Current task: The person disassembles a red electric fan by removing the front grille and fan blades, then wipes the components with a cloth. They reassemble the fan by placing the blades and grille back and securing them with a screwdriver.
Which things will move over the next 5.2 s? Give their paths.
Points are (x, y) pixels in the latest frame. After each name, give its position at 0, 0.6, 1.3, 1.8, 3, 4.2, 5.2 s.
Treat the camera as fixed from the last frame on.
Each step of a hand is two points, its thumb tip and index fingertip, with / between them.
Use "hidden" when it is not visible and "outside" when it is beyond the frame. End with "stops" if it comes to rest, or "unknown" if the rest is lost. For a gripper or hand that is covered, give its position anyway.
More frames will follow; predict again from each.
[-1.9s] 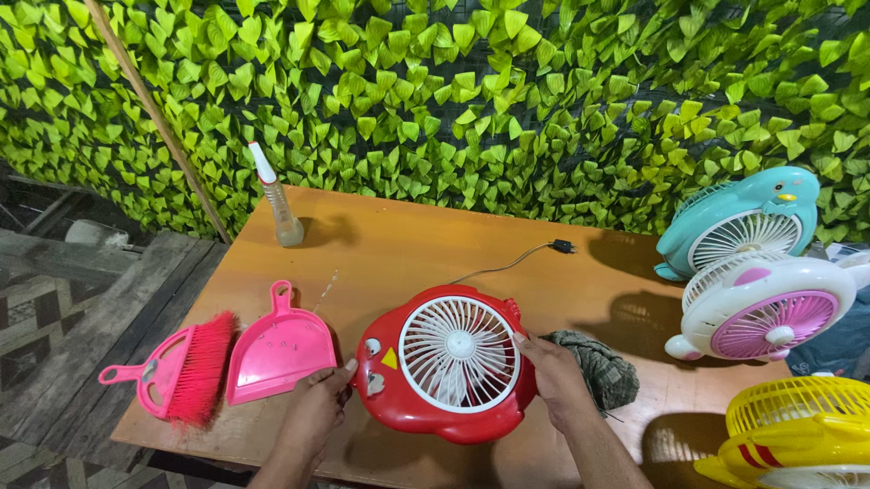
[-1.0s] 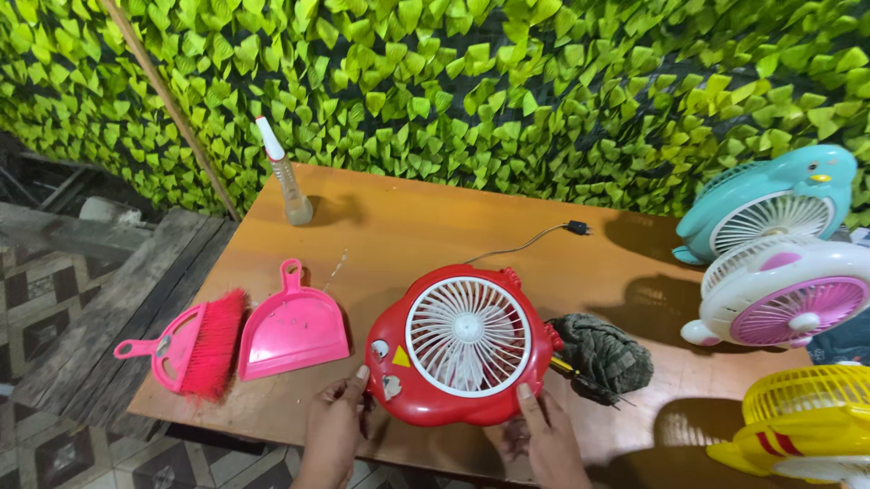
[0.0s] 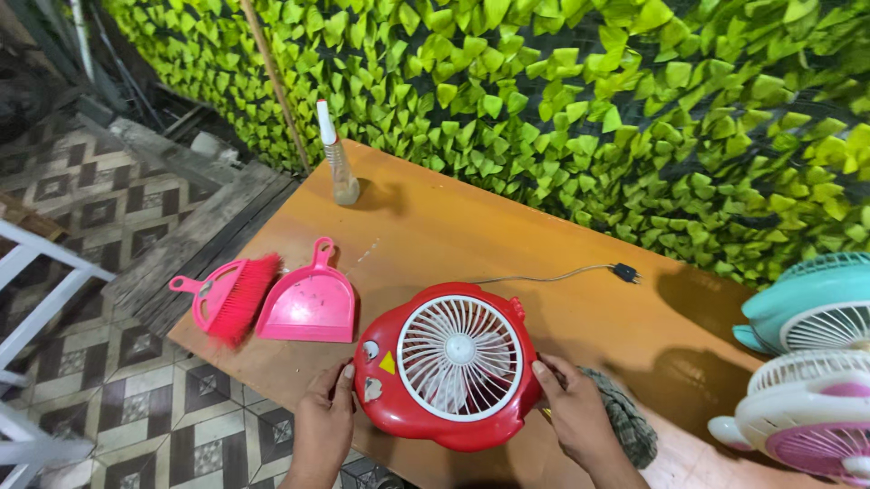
left hand: (347, 369)/(353, 363) (346, 364)/(353, 357) (347, 363)/(353, 357) (346, 356)/(358, 360) (386, 358)/(381, 366) (385, 356)/(376, 361) (378, 357)/(376, 362)
right hand: (538, 367)/(529, 360) (518, 304)/(515, 291) (510, 291)/(510, 287) (512, 291)/(501, 290) (517, 305)/(500, 321) (522, 372)/(521, 354) (540, 328)/(529, 338)

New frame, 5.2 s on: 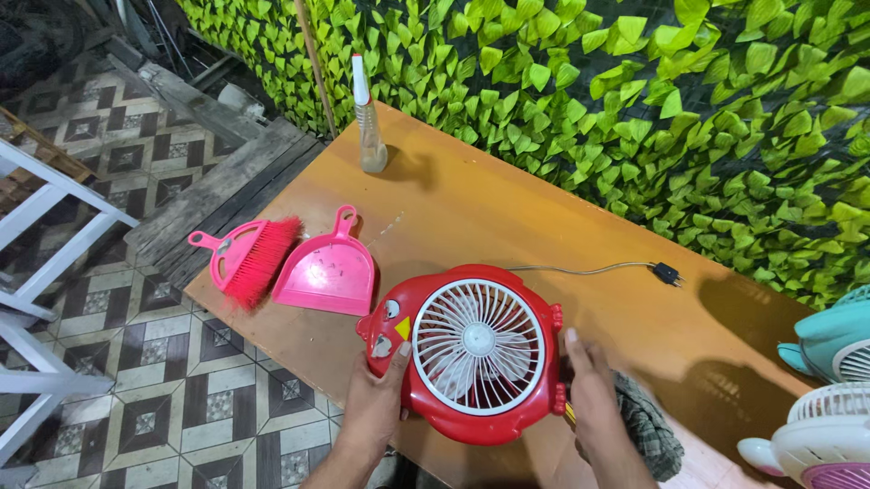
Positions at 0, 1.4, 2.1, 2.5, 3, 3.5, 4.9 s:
left hand: (402, 346)/(399, 349) (400, 338)/(395, 345) (401, 335)/(394, 343) (404, 333)/(395, 337) (402, 335)/(394, 336) (434, 349)/(426, 335) (415, 344)/(418, 338)
right hand: (575, 332)/(560, 340) (474, 336)/(497, 290) (474, 353)/(468, 325) (454, 339)/(495, 327) (456, 325)/(489, 355) (460, 335)/(498, 357) (506, 303)/(521, 333)

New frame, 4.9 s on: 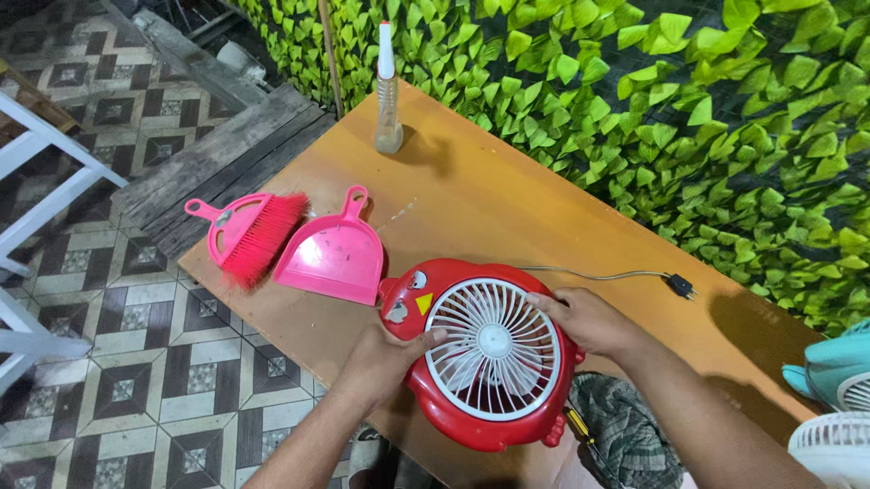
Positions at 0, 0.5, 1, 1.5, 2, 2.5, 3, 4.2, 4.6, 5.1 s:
red bird-shaped electric fan: (480, 352) (483, 352) (478, 351) (473, 350) (472, 355) (477, 349) (496, 301) (490, 342) (487, 331) (490, 331)
left hand: (437, 332)/(437, 325) (415, 316)/(412, 311) (407, 319)/(405, 314) (407, 321)/(405, 315) (402, 334)/(401, 328) (402, 343)/(398, 329) (389, 302)/(402, 298) (402, 315)/(412, 323) (398, 320)/(406, 326) (401, 335)/(409, 338)
right hand: (529, 297)/(538, 328) (552, 302)/(538, 315) (561, 305)/(553, 323) (552, 330)/(538, 319) (566, 332)/(552, 328) (565, 345)/(562, 328) (569, 368)/(589, 333) (557, 406)/(577, 381) (561, 380)/(575, 349) (610, 420)/(618, 411)

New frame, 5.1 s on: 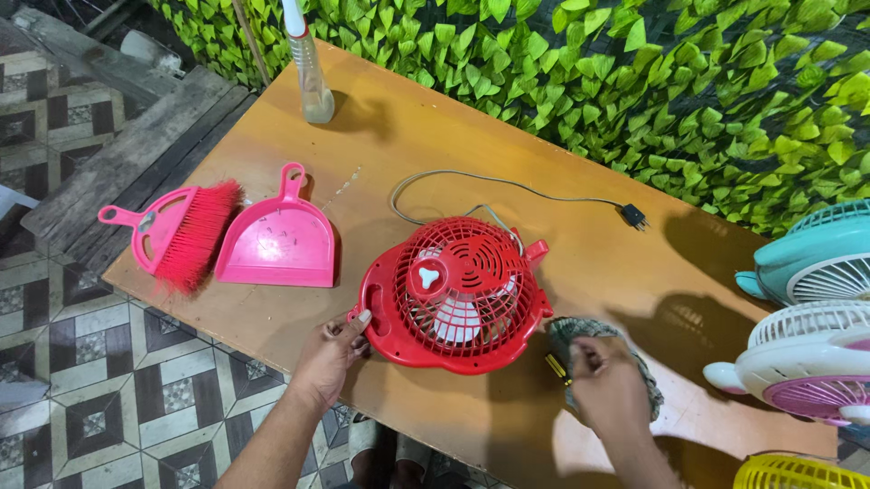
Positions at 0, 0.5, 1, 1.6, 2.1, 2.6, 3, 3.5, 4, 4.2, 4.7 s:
red bird-shaped electric fan: (453, 295) (460, 303) (449, 304) (450, 297) (454, 298) (455, 292) (451, 291) (456, 279) stops
yellow and black screwdriver: (557, 368) (586, 332) (271, 246) (249, 237) (470, 370) (509, 328) (518, 325) (520, 385) (494, 393) (488, 399) (470, 392)
left hand: (365, 316)/(374, 317) (371, 326)/(378, 322) (360, 330)/(369, 314) (372, 342)/(374, 319) (377, 333)/(382, 329) (407, 356)/(418, 346) (407, 342)/(416, 349) (436, 354)/(439, 347) (444, 353)/(446, 350) stops
right hand: (577, 355)/(583, 345) (580, 332)/(590, 319) (282, 254)/(295, 247) (270, 244)/(283, 236) (465, 350)/(463, 349) (499, 313)/(500, 311) (505, 313)/(507, 308) (495, 371)/(494, 370) (471, 374)/(471, 372) (468, 382)/(470, 379) (467, 388)/(475, 378)

